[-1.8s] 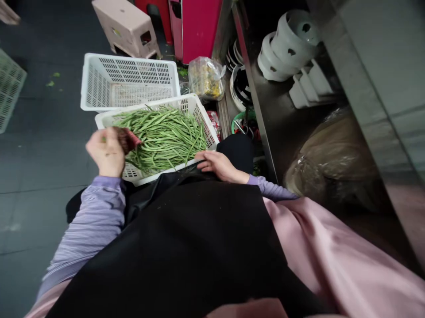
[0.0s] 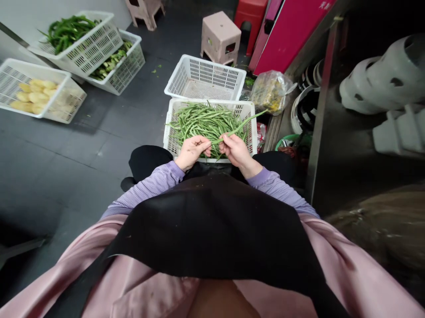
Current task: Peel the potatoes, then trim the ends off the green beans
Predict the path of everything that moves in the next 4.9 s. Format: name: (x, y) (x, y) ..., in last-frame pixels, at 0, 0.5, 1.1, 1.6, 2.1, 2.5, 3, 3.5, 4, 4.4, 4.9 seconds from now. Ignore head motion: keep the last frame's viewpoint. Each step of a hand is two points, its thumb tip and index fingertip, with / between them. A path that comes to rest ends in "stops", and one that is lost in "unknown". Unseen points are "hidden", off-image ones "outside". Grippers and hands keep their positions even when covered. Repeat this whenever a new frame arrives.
handful of snapped green beans: (236, 129) (243, 120) (218, 123) (215, 131) (220, 140) (219, 138) (227, 138) (216, 137) (219, 149) stops
left hand: (217, 140)/(206, 146) (217, 140)/(204, 145) (205, 138)/(202, 132) (213, 107)/(209, 123) (226, 127)/(215, 132) (216, 121)/(203, 127) (229, 134)/(214, 142) (215, 124)/(202, 135) (215, 142)/(211, 147) (188, 141)/(188, 143) (214, 152)/(209, 157)
right hand: (213, 130)/(220, 138) (212, 132)/(222, 138) (211, 138)/(217, 142) (213, 132)/(224, 142) (213, 124)/(220, 137) (211, 131)/(221, 140) (222, 122)/(229, 134) (213, 129)/(224, 141) (210, 136)/(216, 148) (220, 153)/(225, 150) (213, 138)/(225, 142)

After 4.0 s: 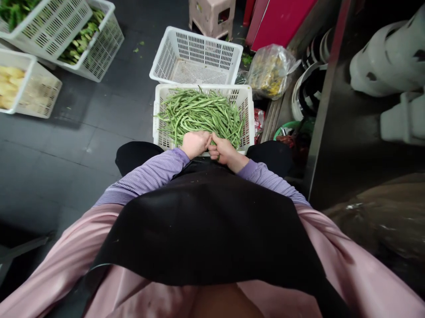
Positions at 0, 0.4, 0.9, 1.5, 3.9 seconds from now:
left hand: (208, 134)/(204, 141) (179, 135)/(179, 136) (208, 145)/(202, 152) (203, 94)/(201, 109) (183, 138)/(181, 139)
right hand: (202, 128)/(210, 141) (215, 145)/(219, 142) (205, 131)/(218, 134) (207, 149)/(208, 151) (215, 134)/(223, 132)

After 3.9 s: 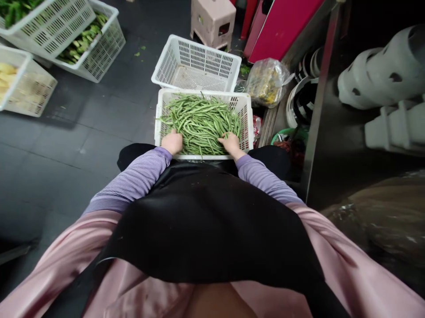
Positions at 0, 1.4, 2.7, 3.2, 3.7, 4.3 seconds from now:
handful of snapped green beans: hidden (235, 138) (223, 154) (222, 160) (222, 157) (228, 145)
left hand: (185, 141)/(183, 142) (214, 123)/(207, 136) (219, 129)/(206, 137) (200, 155)/(199, 158) (201, 134)/(201, 138) (200, 143)/(201, 142)
right hand: (217, 138)/(224, 136) (219, 134)/(226, 134) (211, 129)/(221, 142) (205, 145)/(215, 148) (209, 137)/(215, 143) (211, 129)/(222, 138)

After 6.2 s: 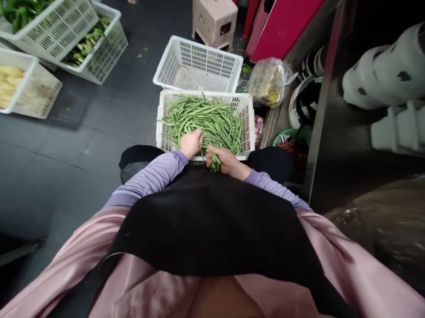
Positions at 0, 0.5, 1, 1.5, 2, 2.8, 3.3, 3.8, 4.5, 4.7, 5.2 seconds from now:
handful of snapped green beans: (215, 161) (209, 60) (194, 75) stops
bunch of long green beans: hidden hidden hidden hidden hidden (177, 95) (189, 115) (177, 94) (205, 119) (212, 119) (195, 127)
left hand: (200, 140)/(202, 143) (188, 142)/(190, 144) (195, 142)/(199, 144) unknown
right hand: (205, 144)/(211, 148) (223, 50)/(227, 51) (222, 141)/(222, 136) (221, 141)/(218, 137) unknown

